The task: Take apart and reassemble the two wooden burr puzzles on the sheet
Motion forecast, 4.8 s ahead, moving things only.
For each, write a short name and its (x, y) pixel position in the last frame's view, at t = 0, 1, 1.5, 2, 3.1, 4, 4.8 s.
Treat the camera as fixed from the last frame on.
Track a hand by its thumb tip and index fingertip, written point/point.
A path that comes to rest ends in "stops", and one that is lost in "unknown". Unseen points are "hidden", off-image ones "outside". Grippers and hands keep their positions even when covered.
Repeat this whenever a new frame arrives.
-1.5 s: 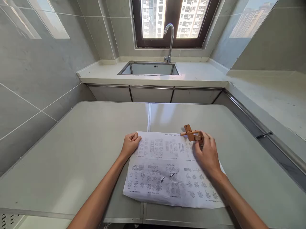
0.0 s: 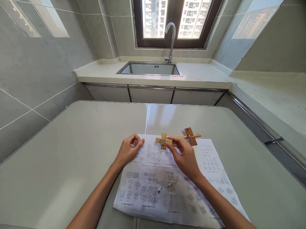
light wooden notched puzzle bar: (164, 141) (162, 148) (164, 155) (165, 159) (165, 150) (167, 155) (165, 150)
light wooden notched puzzle bar: (163, 141) (162, 147) (162, 150) (165, 153) (165, 146) (168, 150) (165, 146)
light wooden notched puzzle bar: (164, 141) (162, 148) (164, 153) (166, 156) (166, 149) (167, 153) (165, 148)
left hand: (144, 141)/(138, 145) (167, 159)/(169, 141) (165, 168)/(173, 146) (167, 172)/(174, 147) (169, 159)/(171, 143) (169, 166)/(173, 147) (171, 160)/(169, 142)
right hand: (168, 143)/(167, 139) (162, 154)/(158, 152) (165, 158)/(159, 161) (164, 163)/(160, 163) (165, 153)/(166, 161) (165, 157)/(169, 167) (165, 156)/(165, 149)

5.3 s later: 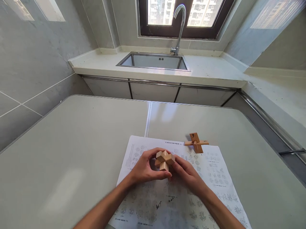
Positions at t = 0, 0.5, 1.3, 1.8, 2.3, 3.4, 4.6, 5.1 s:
light wooden notched puzzle bar: (164, 162) (165, 172) (165, 170) (163, 174) (161, 176) (165, 160) (166, 164) (167, 163)
light wooden notched puzzle bar: (165, 157) (167, 166) (164, 164) (164, 166) (165, 169) (167, 156) (168, 158) (170, 158)
light wooden notched puzzle bar: (165, 160) (167, 170) (167, 168) (167, 171) (168, 177) (166, 159) stops
left hand: (173, 177)/(171, 156) (174, 194)/(176, 165) (176, 187)/(175, 161) (174, 197)/(178, 166) (163, 194)/(182, 177) (170, 170)/(174, 153) (173, 179)/(173, 150) (176, 180)/(173, 152)
right hand: (171, 162)/(165, 167) (165, 175)/(175, 184) (163, 176)/(172, 188) (163, 177)/(169, 192) (168, 184)/(154, 182) (171, 164)/(170, 177) (173, 164)/(176, 178) (174, 164)/(176, 178)

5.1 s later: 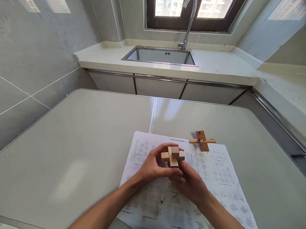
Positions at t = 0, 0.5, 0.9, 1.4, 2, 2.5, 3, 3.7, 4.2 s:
light wooden notched puzzle bar: (173, 158) (172, 159) (172, 159) (172, 159) (165, 149) (151, 135) (148, 137) (146, 134) (146, 134)
light wooden notched puzzle bar: (175, 153) (175, 154) (176, 154) (176, 153) (171, 150) (175, 147) (174, 147) (173, 147) (175, 156)
left hand: (182, 176)/(179, 148) (182, 175)/(177, 147) (182, 174)/(177, 148) (182, 173)/(177, 148) (177, 162)/(170, 140) (156, 139)/(149, 129) (152, 143)/(149, 131) (165, 150)/(166, 152) (167, 153)/(169, 156)
right hand: (179, 160)/(180, 173) (178, 160)/(172, 160) (177, 161)/(171, 162) (176, 160)/(171, 161) (172, 159)/(171, 166) (176, 154)/(170, 159) (175, 154)/(171, 159) (175, 154)/(170, 158) (179, 163)/(171, 166)

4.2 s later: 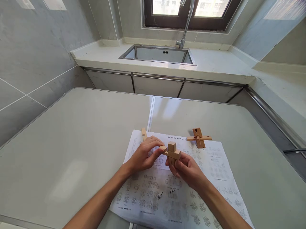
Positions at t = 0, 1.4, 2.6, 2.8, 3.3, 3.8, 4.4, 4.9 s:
light wooden notched puzzle bar: (172, 153) (158, 149) (152, 141) (154, 146) (155, 151) (155, 152) (152, 145) (143, 135)
light wooden notched puzzle bar: (170, 153) (169, 147) (171, 145) (171, 145) (165, 148) (161, 147) (155, 141) (145, 133)
left hand: (164, 150)/(166, 153) (160, 153)/(151, 159) (159, 146)/(149, 148) (162, 150)/(152, 149) (165, 158)/(166, 139) (162, 153)/(165, 139) (158, 145)/(158, 137) (148, 134)/(146, 128)
right hand: (175, 160)/(168, 163) (170, 152)/(174, 152) (174, 151)/(176, 149) (174, 151)/(176, 149) (169, 155)/(170, 152) (168, 158)/(165, 150) (168, 157)/(163, 155) (172, 153)/(168, 153)

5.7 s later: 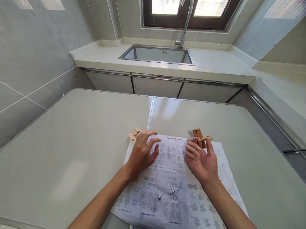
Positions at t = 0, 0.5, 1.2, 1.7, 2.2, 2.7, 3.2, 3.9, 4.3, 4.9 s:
brown wooden puzzle slat marked 3: (199, 138) (196, 138) (169, 159) (167, 156) (165, 155) (164, 150) (165, 154) (164, 155) (166, 152) (163, 148)
brown wooden puzzle slat marked 1: (199, 141) (197, 140) (168, 169) (169, 165) (169, 163) (168, 156) (170, 159) (168, 160) (169, 160) (167, 156)
brown wooden puzzle slat with side notch: (201, 139) (200, 137) (178, 163) (176, 157) (175, 155) (173, 150) (173, 154) (172, 155) (172, 153) (171, 149)
left hand: (156, 145)/(162, 142) (167, 160)/(173, 163) (171, 192)/(184, 157) (170, 183)/(180, 150) (172, 181)/(178, 147) (177, 167)/(171, 143) (179, 176)/(172, 142) (177, 176)/(173, 144) (178, 178)/(173, 145) (177, 173)/(170, 143)
right hand: (208, 136)/(196, 144) (197, 138)/(196, 149) (179, 174)/(188, 191) (178, 165)/(185, 184) (178, 161)/(185, 178) (175, 156)/(171, 165) (178, 156)/(174, 156) (177, 156)/(173, 156) (177, 154)/(173, 153) (173, 156)/(172, 149)

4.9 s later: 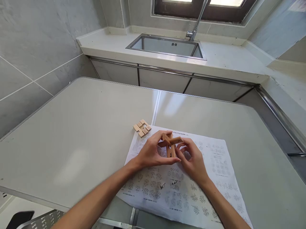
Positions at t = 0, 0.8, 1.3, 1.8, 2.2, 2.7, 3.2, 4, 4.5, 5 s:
brown wooden puzzle slat marked 3: (167, 140) (169, 143) (169, 141) (157, 133) (156, 133) (159, 134) (159, 134) (161, 134) (170, 140) (173, 147)
brown wooden puzzle slat marked 1: (171, 148) (173, 150) (169, 146) (160, 134) (159, 134) (161, 134) (162, 134) (163, 135) (172, 141) (178, 143)
brown wooden puzzle slat with side notch: (175, 141) (177, 144) (180, 137) (183, 135) (178, 140) (177, 143) (176, 144) (176, 145) (176, 145) hidden
left hand: (180, 163)/(175, 135) (181, 168)/(177, 136) (178, 163)/(174, 134) (151, 123)/(167, 129) (149, 122)/(169, 132) (153, 125)/(169, 132) (156, 125)/(169, 132) (158, 127)/(169, 133) (173, 145)/(175, 134) (182, 160)/(179, 137)
right hand: (176, 148)/(175, 142) (176, 151)/(173, 146) (180, 146)/(179, 138) (181, 143)/(183, 138) (177, 145)/(181, 141) (176, 145)/(179, 142) (175, 147)/(177, 143) (180, 145)/(184, 135) (174, 151)/(176, 138) (173, 152)/(173, 140)

